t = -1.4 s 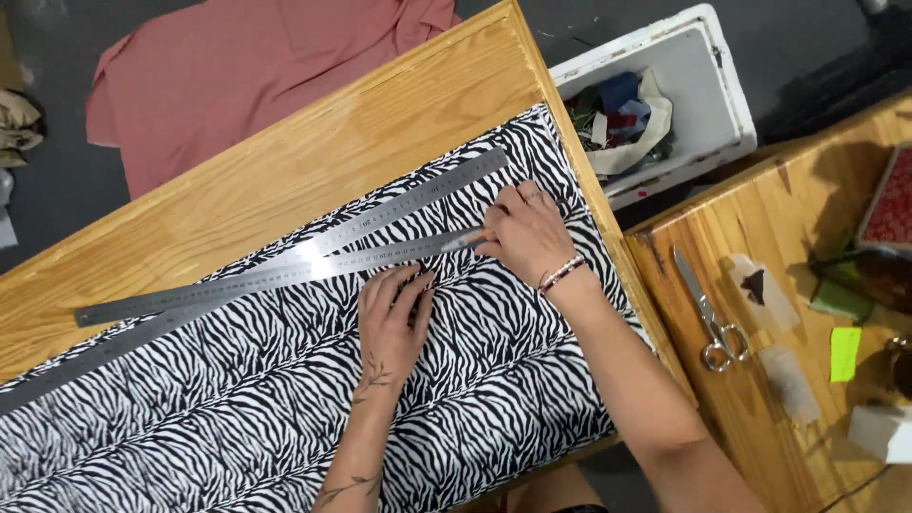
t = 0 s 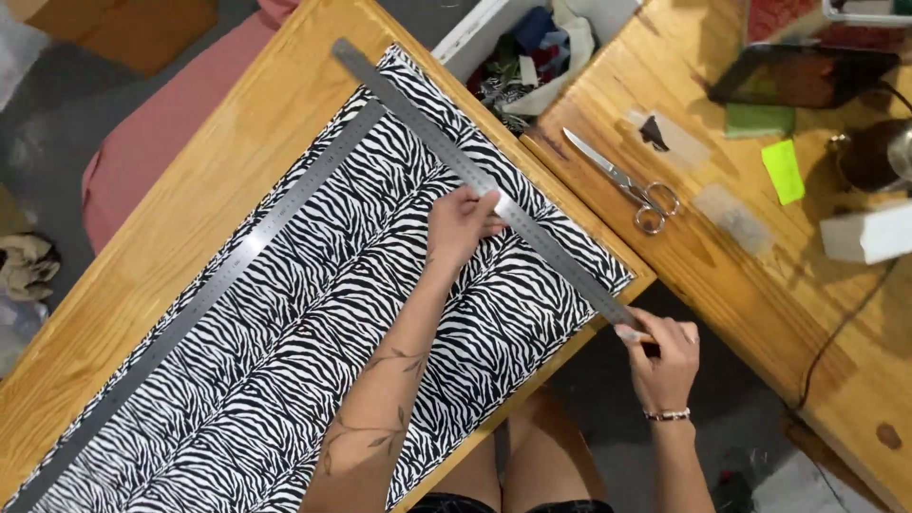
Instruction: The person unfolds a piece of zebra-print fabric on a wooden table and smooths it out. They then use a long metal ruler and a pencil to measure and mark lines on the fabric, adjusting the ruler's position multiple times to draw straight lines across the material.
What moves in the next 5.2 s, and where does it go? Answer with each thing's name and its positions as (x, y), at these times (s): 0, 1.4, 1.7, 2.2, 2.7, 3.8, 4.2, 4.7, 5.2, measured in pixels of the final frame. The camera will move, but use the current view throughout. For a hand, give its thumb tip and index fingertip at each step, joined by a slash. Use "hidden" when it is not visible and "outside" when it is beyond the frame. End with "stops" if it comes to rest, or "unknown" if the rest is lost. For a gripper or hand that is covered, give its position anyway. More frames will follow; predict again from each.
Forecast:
shorter metal ruler: (489, 200) (500, 180) (509, 176) (508, 172) stops
orange pencil with clear cap: (644, 338) (659, 313) (657, 317) (644, 322) (642, 322) (637, 320) (635, 316) (620, 328) (573, 310)
left hand: (500, 194)/(493, 203) (493, 164)/(409, 78) stops
right hand: (612, 324)/(627, 314) (642, 298)/(639, 296) (616, 306)/(653, 276) (620, 300)/(639, 282) (620, 301)/(638, 282) (620, 299)/(635, 280) (624, 297)/(636, 278) (612, 303)/(628, 277) (581, 305)/(588, 266)

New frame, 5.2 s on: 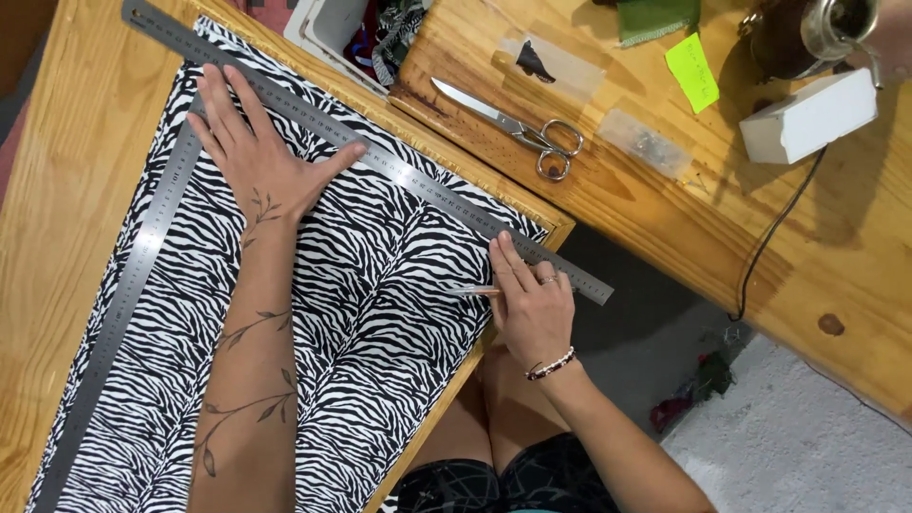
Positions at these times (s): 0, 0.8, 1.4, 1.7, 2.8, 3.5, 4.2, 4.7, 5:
shorter metal ruler: (370, 155) (373, 166) (373, 157) (373, 159) (315, 139) (311, 138) (325, 145) (337, 144) (333, 141)
orange pencil with clear cap: (487, 291) (483, 289) (485, 286) (485, 288) (198, 3) (204, 13) (260, 46) (394, 124) (354, 96)
left hand: (368, 147)/(229, 69) (366, 149)/(223, 73) (370, 148)/(227, 71) (381, 164)/(227, 70) stops
right hand: (498, 280)/(493, 241) (497, 287)/(487, 247) (498, 286)/(492, 245) (497, 288)/(491, 246) (183, 21)/(185, 16) (191, 26)/(178, 21) (279, 76)/(260, 70) (377, 132)/(368, 129) (348, 116)/(340, 114)

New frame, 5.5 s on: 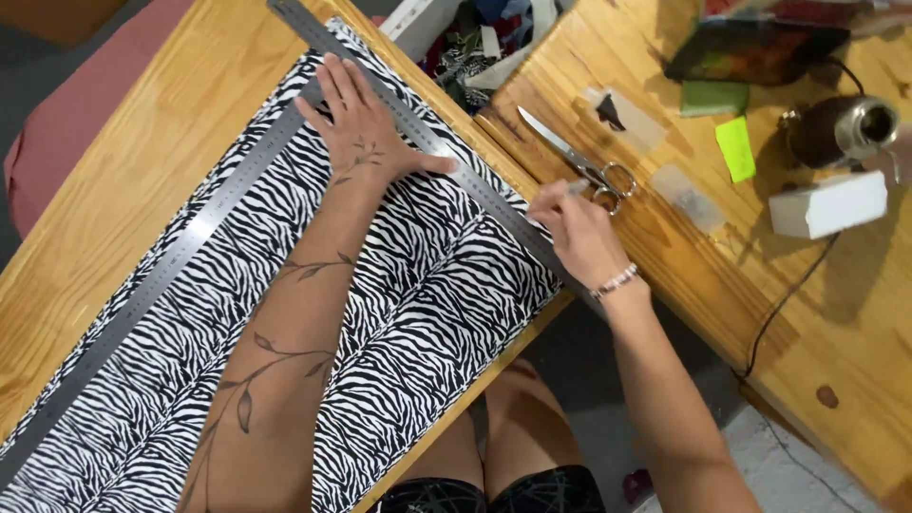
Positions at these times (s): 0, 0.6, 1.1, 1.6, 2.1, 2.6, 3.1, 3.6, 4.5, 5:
shorter metal ruler: (446, 161) (461, 171) (463, 173) (474, 192) (478, 195) (473, 190) (475, 190) (477, 191) (426, 218) (285, 279)
orange pencil with clear cap: (559, 198) (608, 237) (585, 240) (585, 230) (570, 233) (564, 225) (585, 251) (626, 250) (568, 344) (622, 264)
left hand: (461, 172)/(351, 59) (459, 173)/(358, 61) (540, 236)/(498, 192) (558, 271)/(515, 218) (557, 272)/(515, 218) (557, 273)/(513, 218) (560, 273)/(514, 217) (562, 274)/(517, 219) (478, 298)/(471, 265) (369, 305)/(353, 298)
right hand: (549, 210)/(539, 206) (593, 254)/(595, 254) (586, 267)/(590, 271) (578, 260)/(587, 254) (572, 257)/(583, 250) (559, 253)/(567, 247) (577, 257)/(574, 263) (607, 271)/(609, 269) (549, 341)/(555, 314) (624, 277)/(625, 259)

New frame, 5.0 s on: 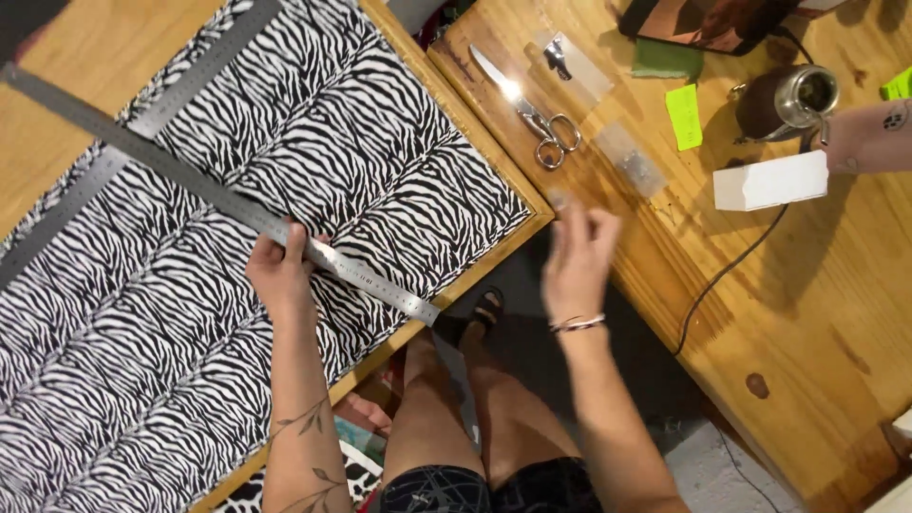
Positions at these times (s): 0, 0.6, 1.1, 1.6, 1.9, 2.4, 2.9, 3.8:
orange pencil with clear cap: (561, 217) (613, 198) stops
left hand: (300, 226)/(287, 219) (372, 257)/(329, 232) (456, 249)/(443, 225) (396, 210)/(388, 189) (298, 49)/(289, 23) outside outside outside
right hand: (558, 224)/(560, 205) (668, 221)/(686, 214) (672, 212)/(686, 201) (700, 215)/(697, 211) (703, 234)/(701, 227) (376, 87)/(377, 74) outside outside

